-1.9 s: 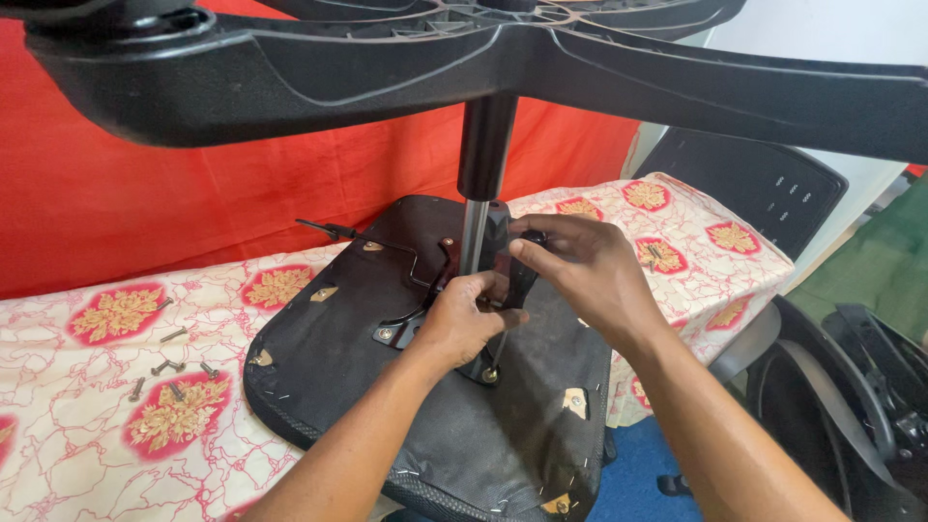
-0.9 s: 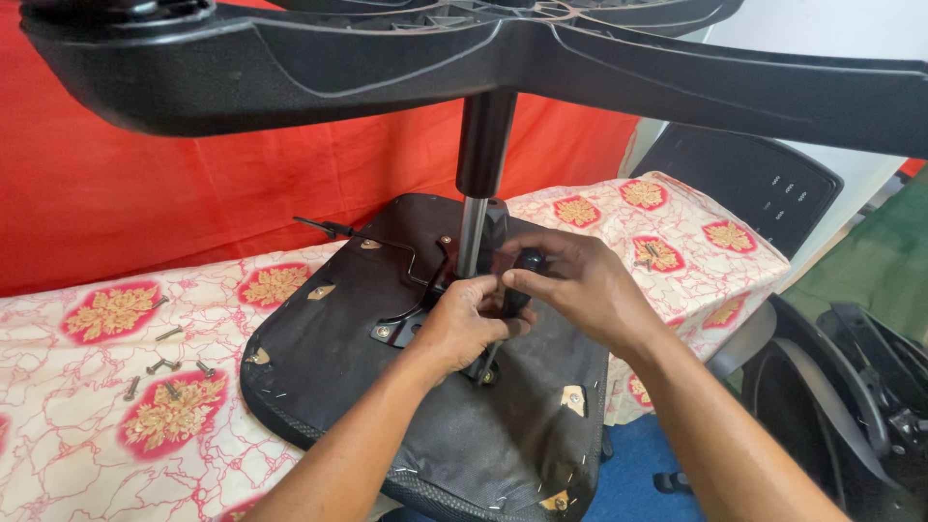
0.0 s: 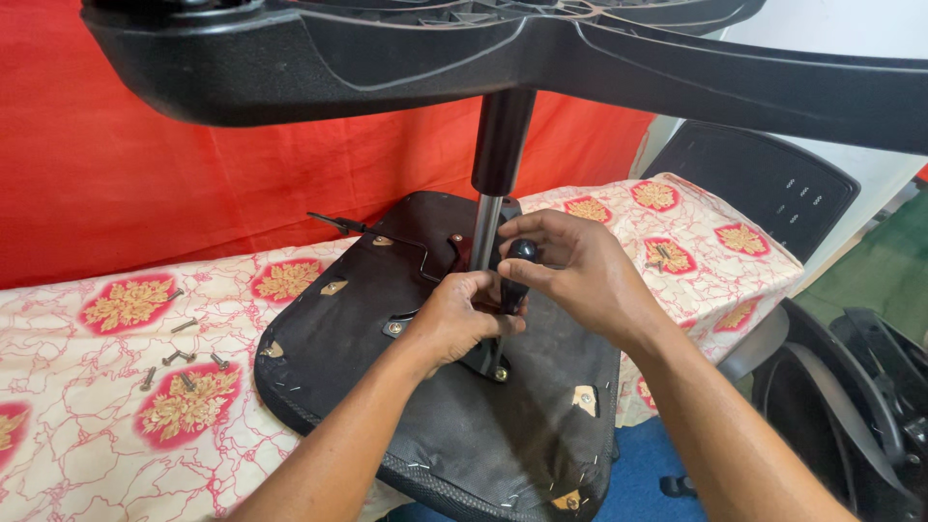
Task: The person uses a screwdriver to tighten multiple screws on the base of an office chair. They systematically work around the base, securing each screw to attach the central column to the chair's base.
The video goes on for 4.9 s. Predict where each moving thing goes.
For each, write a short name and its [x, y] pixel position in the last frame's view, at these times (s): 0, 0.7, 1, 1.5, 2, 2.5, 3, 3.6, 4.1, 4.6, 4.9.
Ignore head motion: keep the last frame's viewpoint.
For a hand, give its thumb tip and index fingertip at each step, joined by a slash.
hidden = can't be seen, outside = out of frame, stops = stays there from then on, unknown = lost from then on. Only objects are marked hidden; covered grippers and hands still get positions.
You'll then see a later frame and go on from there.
black-handled screwdriver: [512, 294] [545, 307] [546, 305] [532, 308] [531, 305] [432, 276] [407, 274] [402, 267] [403, 263] [390, 261] [389, 261]
left hand: [522, 328]/[520, 307] [516, 391]/[511, 378] [498, 405]/[496, 395] [498, 406]/[508, 388] [494, 395]/[500, 390] [423, 323]/[419, 279] [406, 304]/[413, 300] [401, 302]/[405, 303] [417, 280]/[405, 258] [407, 276]/[398, 260] [409, 269]/[409, 245]
right hand: [507, 269]/[505, 237] [545, 269]/[543, 228] [548, 263]/[547, 221] [535, 265]/[531, 222] [534, 261]/[532, 219] [441, 247]/[445, 204] [403, 248]/[406, 204] [395, 236]/[411, 218] [399, 225]/[418, 214] [384, 232]/[405, 217] [391, 228]/[394, 196]

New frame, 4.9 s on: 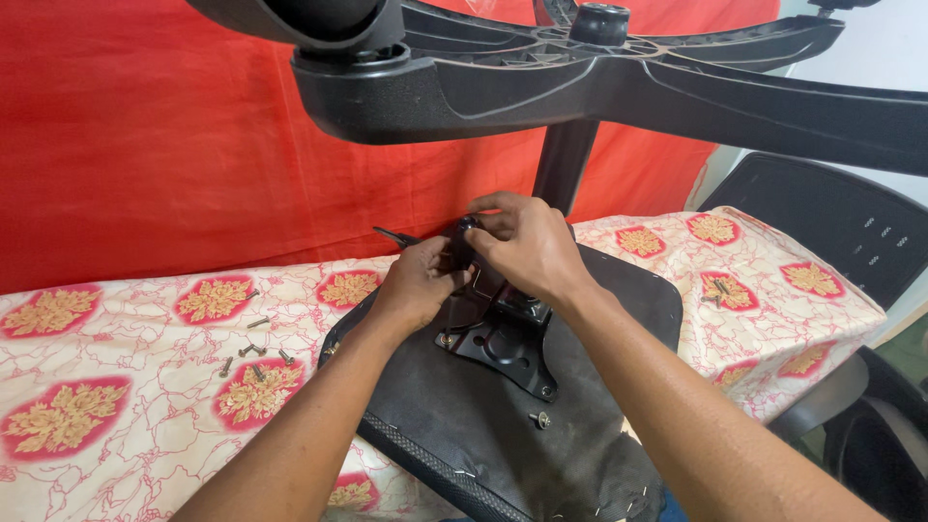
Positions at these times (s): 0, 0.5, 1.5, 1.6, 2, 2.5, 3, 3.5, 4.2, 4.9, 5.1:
left hand: [476, 272]/[476, 250] [476, 284]/[464, 264] [482, 282]/[483, 273] [482, 285]/[474, 273] [475, 281]/[473, 263] [478, 281]/[468, 264] [476, 286]/[466, 267] [475, 279]/[466, 253] [475, 277]/[470, 260] [477, 282]/[469, 264] [476, 285]/[472, 272]
right hand: [467, 231]/[470, 204] [467, 241]/[478, 221] [469, 237]/[470, 193] [463, 240]/[473, 215] [476, 232]/[473, 208] [468, 238]/[469, 217] [472, 237]/[474, 223] [469, 225]/[473, 200] [470, 224]/[470, 207] [459, 225]/[468, 206] [462, 228]/[476, 210]

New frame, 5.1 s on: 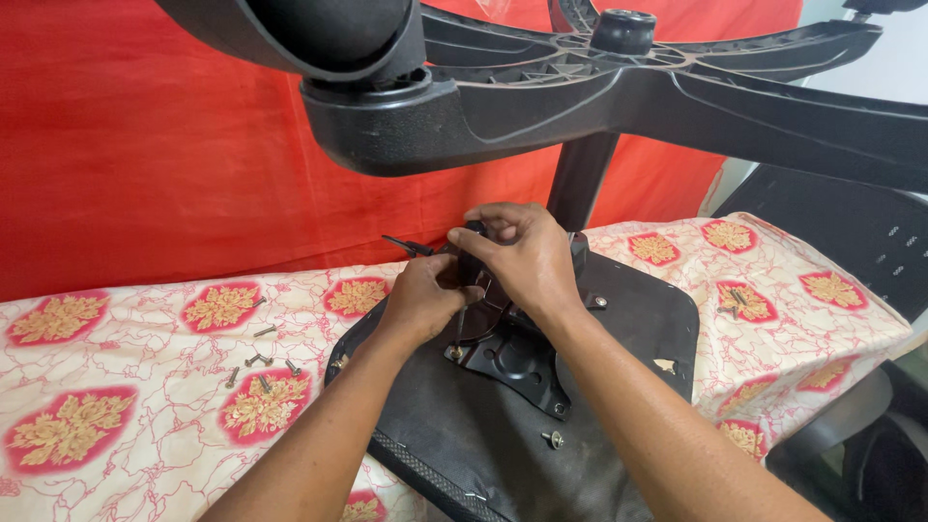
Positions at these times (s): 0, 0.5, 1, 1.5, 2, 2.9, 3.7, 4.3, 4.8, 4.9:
left hand: [475, 297]/[471, 282] [469, 285]/[467, 260] [475, 283]/[480, 260] [475, 287]/[470, 265] [479, 295]/[463, 283] [486, 292]/[475, 273] [480, 291]/[471, 274] [478, 288]/[479, 266] [478, 288]/[467, 269] [473, 286]/[465, 268]
right hand: [460, 240]/[475, 221] [465, 234]/[473, 211] [469, 231]/[475, 213] [470, 236]/[472, 203] [463, 246]/[465, 238] [474, 246]/[487, 230] [470, 245]/[476, 226] [480, 237]/[479, 217] [479, 236]/[475, 215] [487, 234]/[479, 213]

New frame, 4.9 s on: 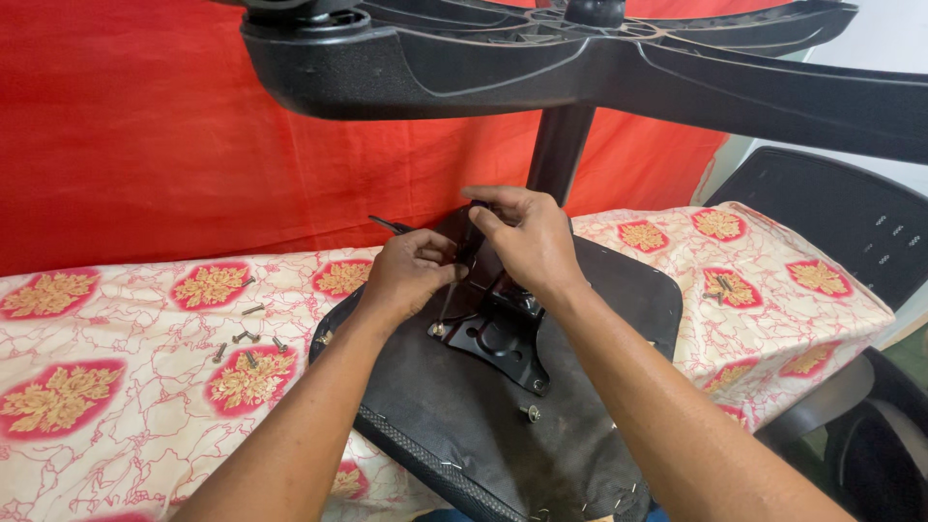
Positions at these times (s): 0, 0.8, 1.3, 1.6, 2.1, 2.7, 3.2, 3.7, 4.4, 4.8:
black-handled screwdriver: [467, 252] [443, 257] [454, 257] [454, 263] [442, 261] [468, 254] [459, 248] [453, 249] stops
left hand: [465, 270]/[458, 253] [465, 271]/[460, 251] [461, 275]/[461, 263] [465, 280]/[449, 265] [461, 274]/[452, 263] [451, 328]/[449, 317] [443, 328]/[433, 300] [441, 328]/[432, 303] [450, 301]/[452, 295] [448, 298]/[449, 293]
right hand: [478, 216]/[471, 196] [442, 229]/[425, 212] [455, 223]/[448, 189] [437, 232]/[464, 211] [438, 245]/[450, 219] [470, 235]/[475, 212] [467, 227]/[477, 201] [456, 226]/[463, 194] [450, 214]/[454, 181] [450, 214]/[452, 185]

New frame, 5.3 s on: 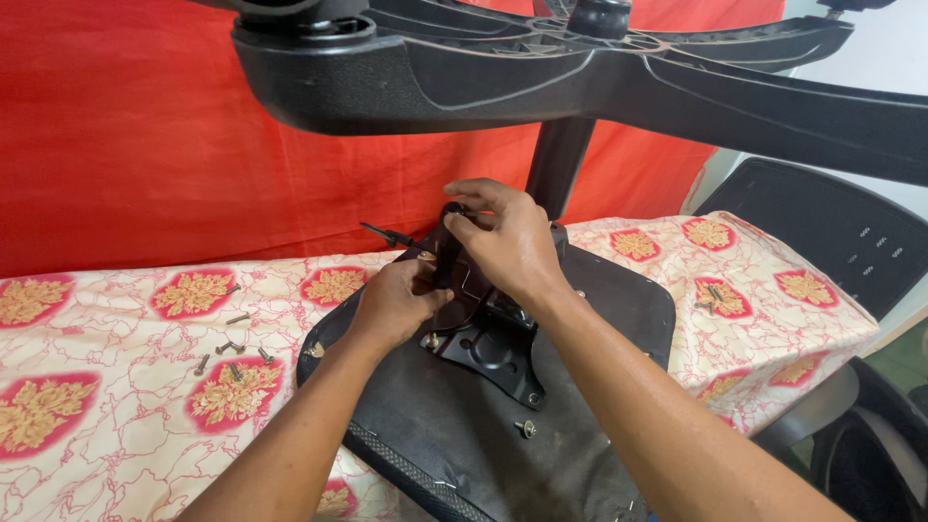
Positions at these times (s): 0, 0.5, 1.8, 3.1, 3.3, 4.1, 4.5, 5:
black-handled screwdriver: [444, 261] [446, 261] [440, 266] [464, 276] [465, 275] [464, 278] [463, 279] [470, 273]
metal bolt: [431, 341] [431, 341] [431, 341] [436, 351] [437, 353] [438, 349] [418, 353] [444, 408]
left hand: [448, 295]/[444, 284] [448, 301]/[454, 287] [445, 305]/[439, 300] [447, 370]/[430, 346] [438, 364]/[434, 350] [432, 350]/[433, 345] [413, 336]/[421, 331] [428, 369]/[424, 344]
right hand: [452, 217]/[451, 188] [451, 221]/[446, 191] [438, 238]/[450, 212] [473, 247]/[468, 217] [474, 245]/[470, 218] [473, 248]/[469, 218] [469, 248]/[467, 220] [480, 244]/[476, 215]

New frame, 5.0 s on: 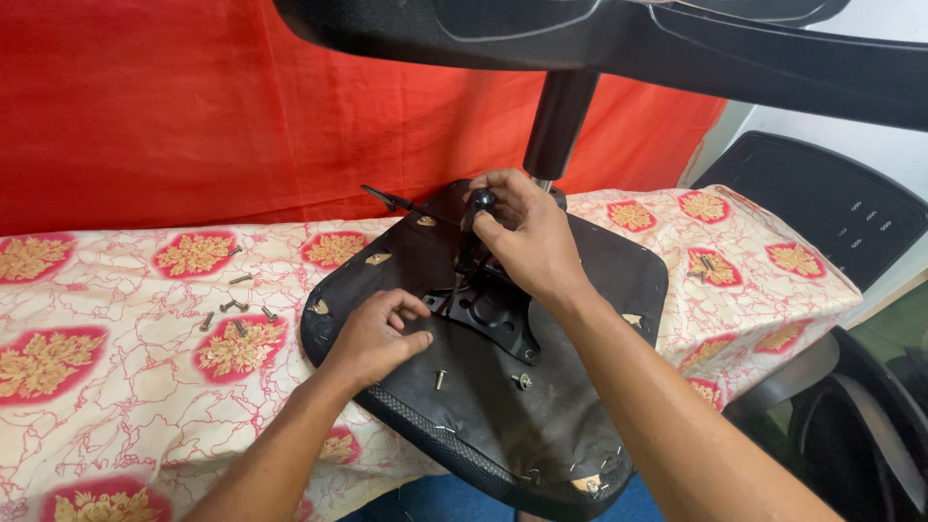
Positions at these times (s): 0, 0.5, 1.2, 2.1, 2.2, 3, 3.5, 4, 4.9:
black-handled screwdriver: [468, 246] [466, 250] [460, 243] [464, 291] [464, 289] stops
metal bolt: [439, 380] [432, 364] [423, 343] [432, 316] [432, 315] [436, 306] [439, 310] [439, 309] [449, 312]
left hand: [424, 342]/[420, 318] [432, 341]/[429, 332] [416, 349]/[418, 337] [434, 329]/[430, 297] [433, 330]/[424, 294] [428, 310]/[433, 303] [433, 311]/[439, 301] [430, 298]/[441, 298] [436, 313]/[439, 307]
right hand: [480, 217]/[476, 189] [472, 220]/[468, 194] [449, 215]/[457, 219] [440, 324]/[440, 316] [440, 320]/[447, 316] [435, 317]/[450, 305] [442, 313]/[454, 302] [439, 315]/[453, 306] [447, 318]/[449, 307]

